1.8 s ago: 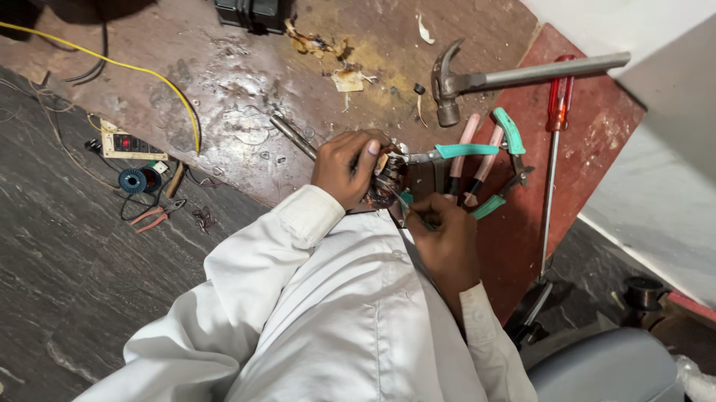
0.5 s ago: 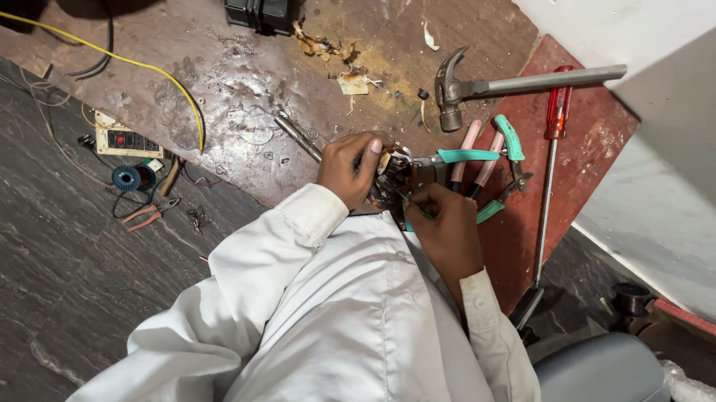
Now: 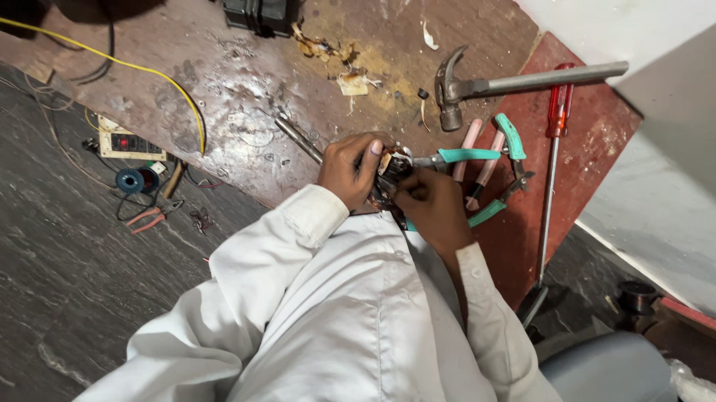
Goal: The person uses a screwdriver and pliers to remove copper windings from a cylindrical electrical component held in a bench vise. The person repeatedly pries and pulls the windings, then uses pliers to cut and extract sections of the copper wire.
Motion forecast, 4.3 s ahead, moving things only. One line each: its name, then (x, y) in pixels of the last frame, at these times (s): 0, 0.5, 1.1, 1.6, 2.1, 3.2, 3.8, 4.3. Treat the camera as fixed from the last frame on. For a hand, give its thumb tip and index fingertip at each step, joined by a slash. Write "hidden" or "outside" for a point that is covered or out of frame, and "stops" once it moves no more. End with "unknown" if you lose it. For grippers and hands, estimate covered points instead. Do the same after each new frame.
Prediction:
motor stator with copper windings: (387, 179) (387, 181) (396, 180) (402, 178) (389, 171) (386, 186) stops
small green-handled screwdriver: (409, 191) (419, 205) (439, 205) (440, 203) (429, 202) (428, 223) stops
left hand: (376, 141)/(384, 141) (378, 142)/(388, 145) (403, 137)/(400, 140) (427, 134)/(408, 144) (399, 193)/(398, 122) (369, 222)/(397, 153) (367, 221)/(401, 150) (364, 222)/(403, 151)
right hand: (398, 194)/(401, 192) (413, 210)/(413, 203) (435, 209)/(436, 195) (436, 206)/(438, 194) (427, 211)/(430, 196) (424, 226)/(426, 212) stops

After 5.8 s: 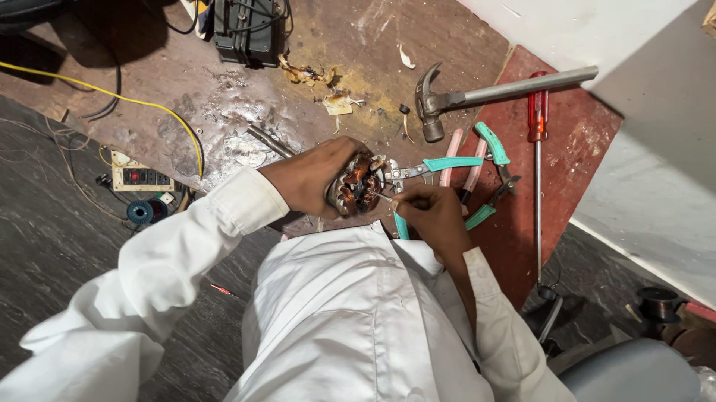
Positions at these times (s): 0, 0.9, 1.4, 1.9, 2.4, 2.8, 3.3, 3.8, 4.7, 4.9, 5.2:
motor stator with copper windings: (356, 185) (353, 187) (343, 183) (346, 186) (344, 183) (344, 185) (341, 184) (339, 186) (343, 183) stops
small green-handled screwdriver: (402, 202) (397, 208) (399, 205) (396, 204) (397, 198) (391, 201) (380, 197) (365, 196) (391, 203) stops
left hand: (337, 218)/(365, 153) (343, 219)/(356, 153) (334, 217)/(341, 146) (335, 221)/(345, 149) (336, 216)/(342, 150) (336, 219)/(341, 151) (335, 220)/(342, 152) (333, 220)/(339, 152) (335, 214)/(348, 151) stops
right hand: (397, 208)/(394, 200) (396, 210)/(395, 208) (400, 207)/(397, 202) (394, 208)/(394, 204) (395, 205)/(397, 201) (391, 207)/(388, 202) (374, 202)/(375, 197) (354, 200)/(370, 196) (381, 201)/(392, 198) stops

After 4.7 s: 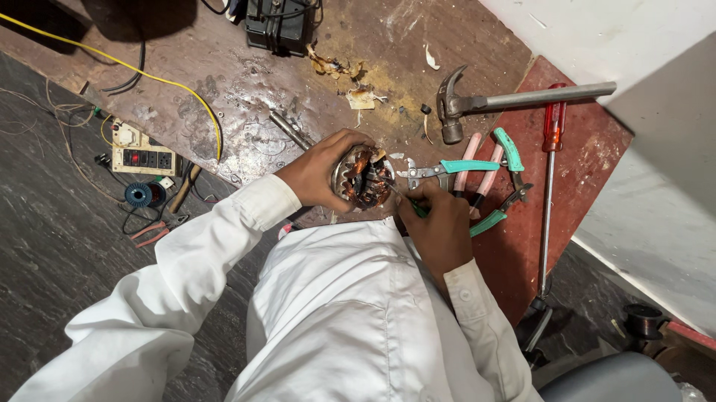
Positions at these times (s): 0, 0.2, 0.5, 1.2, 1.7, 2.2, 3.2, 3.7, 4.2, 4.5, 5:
motor stator with copper windings: (362, 176) (364, 176) (365, 178) (364, 179) (362, 180) (364, 181) (370, 183) (369, 185) (370, 186) (371, 187) (379, 193)
small green-handled screwdriver: (409, 201) (408, 200) (409, 201) (417, 189) (413, 194) (415, 192) (421, 196) (420, 198) (422, 198) (421, 197) (419, 188)
left hand: (351, 206)/(371, 145) (352, 207)/(373, 144) (352, 207)/(375, 146) (352, 208)/(373, 146) (349, 211)/(374, 146) (355, 212)/(375, 149) (360, 217)/(381, 146) (356, 216)/(382, 151) (360, 215)/(381, 151) (361, 217)/(380, 150) (384, 238)/(409, 154)
right hand: (400, 198)/(410, 197) (400, 200)/(411, 198) (399, 201)/(410, 199) (406, 192)/(415, 191) (405, 195)/(414, 190) (408, 195)/(413, 194) (417, 202)/(422, 198) (419, 202)/(421, 199) (419, 202)/(420, 199) (418, 201)/(421, 200) (412, 198)/(407, 186)

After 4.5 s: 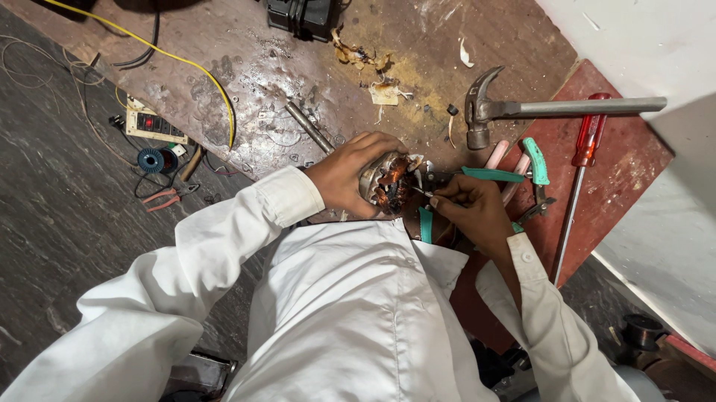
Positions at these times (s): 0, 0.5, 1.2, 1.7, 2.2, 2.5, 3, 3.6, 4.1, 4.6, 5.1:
motor stator with copper windings: (387, 183) (396, 192) (395, 172) (390, 166) (390, 165) (392, 165) (394, 167) (391, 157) (387, 159) stops
small green-handled screwdriver: (437, 198) (437, 190) (425, 180) (423, 177) (420, 176) (421, 177) (427, 175) (437, 183) (420, 169) (417, 162) (414, 160)
left hand: (374, 214)/(400, 146) (396, 238)/(432, 154) (397, 151)/(406, 141) (390, 140)/(398, 136) (392, 140)/(394, 132) (394, 141)/(395, 133) (393, 141)/(397, 136) (369, 129)/(389, 128) stops
right hand: (434, 201)/(437, 201) (429, 199)/(425, 186) (421, 184)/(426, 188) (423, 179)/(433, 183) (423, 182)/(436, 183) (422, 181)/(436, 181) (422, 181)/(425, 180) (424, 182)/(429, 189) (418, 173)/(429, 181) (421, 171)/(437, 178) (418, 171)/(432, 168)

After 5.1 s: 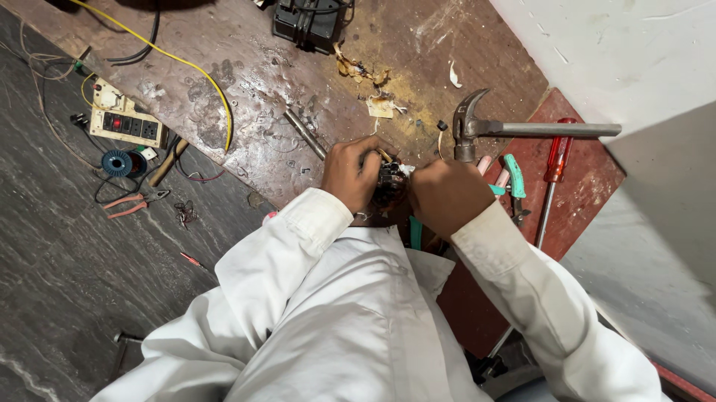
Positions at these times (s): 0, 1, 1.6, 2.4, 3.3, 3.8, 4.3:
motor stator with copper windings: (384, 179) (386, 182) (388, 180) (386, 183) (393, 196) (406, 194) (403, 194)
small green-handled screwdriver: (411, 182) (414, 185) (425, 194) (442, 207) (434, 209) (431, 214) (436, 218)
left hand: (374, 152)/(389, 151) (376, 151)/(392, 151) (375, 150)/(387, 147) (384, 171)/(376, 141) (397, 174)/(384, 170) (434, 216)/(395, 143) (396, 232)/(390, 160)
right hand: (414, 193)/(428, 191) (416, 192)/(433, 193) (395, 180)/(405, 159) (439, 213)/(442, 196) (430, 216)/(428, 200) (425, 215)/(425, 198) (431, 227)/(431, 210)

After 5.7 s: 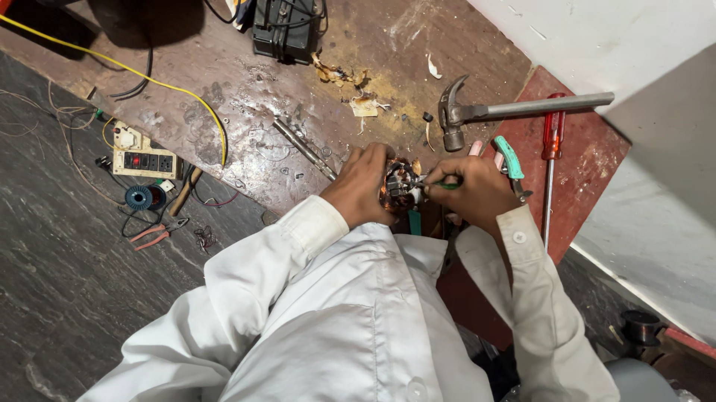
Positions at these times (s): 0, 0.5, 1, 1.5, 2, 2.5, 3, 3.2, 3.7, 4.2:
small green-handled screwdriver: (434, 184) (434, 189) (431, 191) (427, 191) (424, 192) (424, 197) (429, 193) (431, 191) (436, 187) (426, 189)
left hand: (390, 223)/(386, 156) (390, 221)/(390, 166) (392, 222)/(394, 166) (395, 221)/(402, 167) (394, 220)/(399, 164) (392, 228)/(398, 177) (401, 217)/(395, 159) (406, 213)/(400, 159) (396, 221)/(399, 166) (396, 221)/(391, 164)
right hand: (434, 195)/(432, 189) (434, 191)/(435, 191) (431, 195)/(428, 192) (426, 192)/(437, 193) (423, 191)/(439, 193) (420, 194)/(430, 215) (434, 189)/(437, 189) (429, 194)/(432, 197) (430, 187)/(446, 185) (431, 194)/(439, 194)

